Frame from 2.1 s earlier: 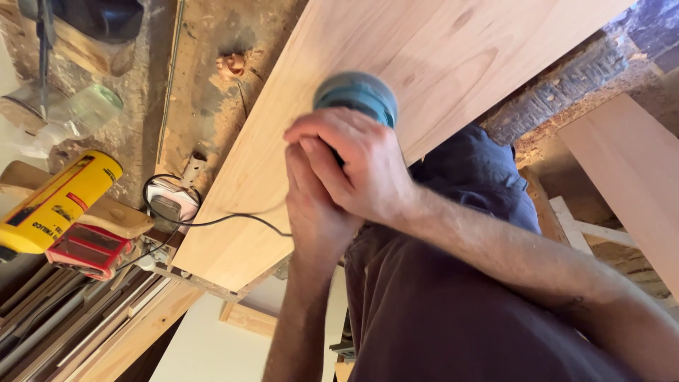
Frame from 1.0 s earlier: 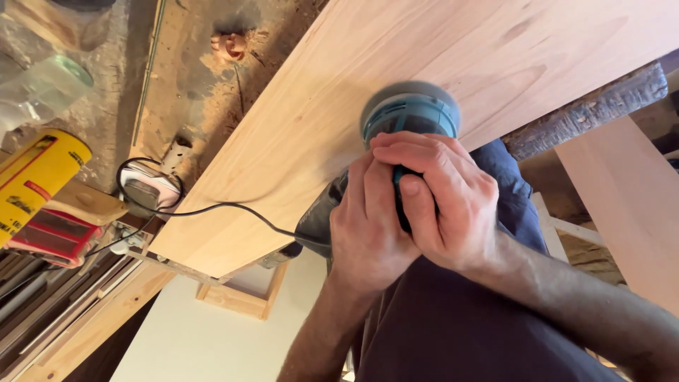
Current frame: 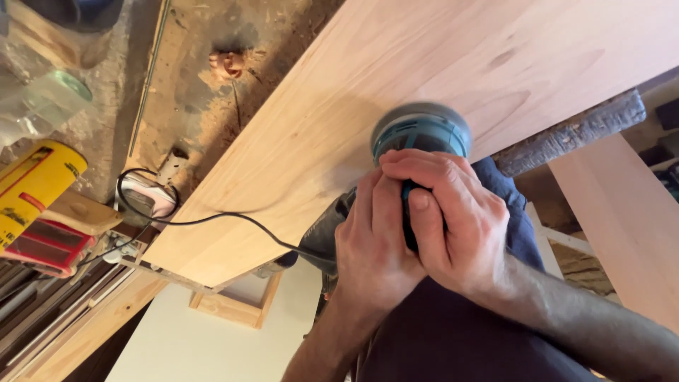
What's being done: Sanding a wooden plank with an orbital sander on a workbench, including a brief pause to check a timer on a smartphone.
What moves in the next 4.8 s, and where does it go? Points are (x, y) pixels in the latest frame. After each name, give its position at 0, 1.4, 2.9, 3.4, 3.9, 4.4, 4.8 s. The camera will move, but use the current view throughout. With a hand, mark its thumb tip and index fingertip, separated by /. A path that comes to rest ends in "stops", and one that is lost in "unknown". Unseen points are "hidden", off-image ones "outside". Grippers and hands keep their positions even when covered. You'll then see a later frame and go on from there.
teal orbital sander with dust bag: (416, 161) (376, 263) (385, 224) (414, 217) (433, 199) (421, 196) (375, 209)
left hand: (410, 221)/(372, 188) (417, 268)/(369, 233) (431, 236)/(385, 196) (451, 211)/(410, 184) (443, 191)/(424, 165) (439, 194)/(415, 168) (418, 213)/(374, 182)
right hand: (424, 186)/(391, 164) (377, 300)/(348, 268) (388, 262)/(371, 227) (421, 249)/(398, 211) (451, 227)/(425, 184) (441, 226)/(421, 185) (385, 241)/(376, 196)

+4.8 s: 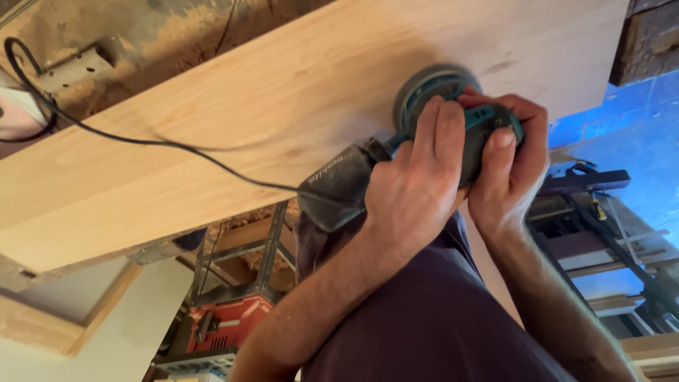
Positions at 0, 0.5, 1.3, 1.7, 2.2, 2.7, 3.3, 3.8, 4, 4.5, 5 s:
teal orbital sander with dust bag: (448, 127) (398, 156) (330, 175) (300, 180) (265, 188) (229, 202) (208, 211) (266, 194) (333, 173) (544, 111) (478, 121)
left hand: (476, 140)/(446, 109) (424, 151)/(399, 124) (354, 175)/(334, 143) (327, 183)/(306, 157) (303, 193)/(274, 168) (265, 199)/(239, 175) (251, 212)/(219, 184) (294, 189)/(281, 169) (345, 167)/(345, 151) (568, 97)/(560, 85) (508, 129)/(481, 102)
right hand: (480, 138)/(452, 116) (424, 154)/(405, 129) (334, 170)/(332, 144) (296, 176)/(302, 148) (246, 190)/(262, 158) (208, 198)/(230, 166) (178, 211)/(208, 177) (262, 197)/(285, 159) (363, 174)/(374, 141) (634, 123)/(607, 98) (515, 130)/(503, 104)

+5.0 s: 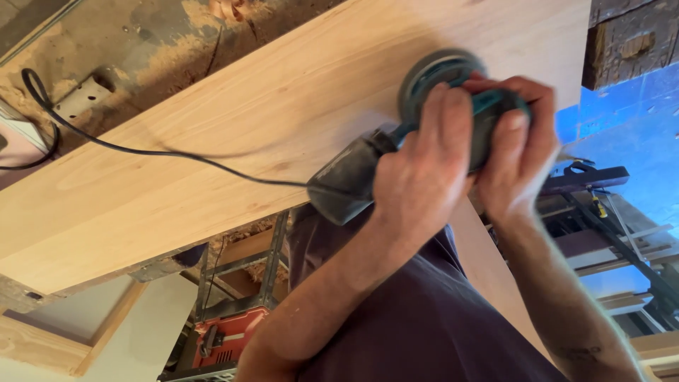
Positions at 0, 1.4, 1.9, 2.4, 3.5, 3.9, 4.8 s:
teal orbital sander with dust bag: (454, 111) (316, 170) (504, 115) (576, 94) (222, 244) (158, 276) (404, 95)
left hand: (481, 117)/(455, 93) (344, 187)/(300, 140) (520, 144)/(522, 74) (613, 139)/(645, 81) (267, 255)/(214, 219) (185, 286)/(131, 249) (419, 118)/(418, 46)
right hand: (489, 119)/(478, 94) (310, 187)/(307, 150) (572, 114)/(539, 85) outside/(670, 96) (216, 253)/(225, 220) (235, 234)/(227, 210) (581, 112)/(623, 78)

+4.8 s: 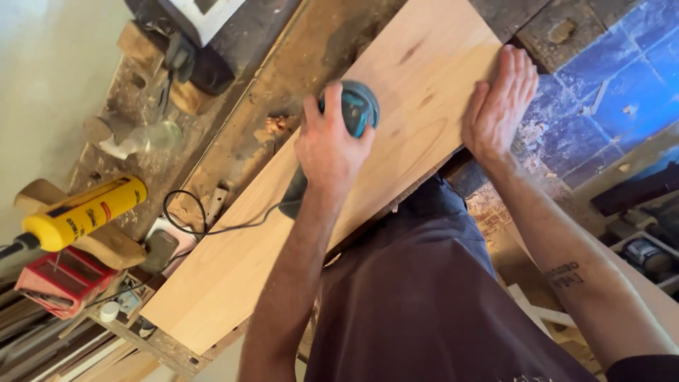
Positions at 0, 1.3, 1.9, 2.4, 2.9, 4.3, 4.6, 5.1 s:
teal orbital sander with dust bag: (348, 115) (324, 147) (247, 236) (210, 285) (219, 244) (490, 16) (549, 42) (520, 126)
left hand: (369, 125)/(339, 88) (349, 156)/(318, 122) (263, 241)/(227, 223) (218, 287)/(189, 284) (232, 245)/(197, 236) (504, 10)/outside (569, 59)/(566, 7) (535, 153)/(555, 96)
right hand: (488, 80)/(507, 48) (485, 94)/(495, 63) (464, 112)/(468, 83) (487, 86)/(492, 110) (489, 97)/(487, 112) (533, 103)/(578, 75) (544, 123)/(593, 76) (587, 135)/(586, 107)

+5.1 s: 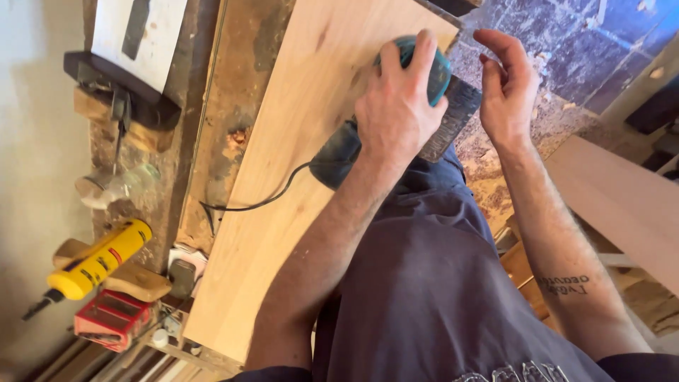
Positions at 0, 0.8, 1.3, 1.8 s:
teal orbital sander with dust bag: (414, 76) (273, 253) (258, 313) (230, 366)
left hand: (446, 99)/(428, 36) (303, 260)/(265, 241) (276, 317)/(251, 308) (242, 365)/(214, 362)
right hand: (494, 64)/(479, 34) (359, 105)/(370, 63) (339, 149)/(357, 112) (278, 254)/(269, 266)

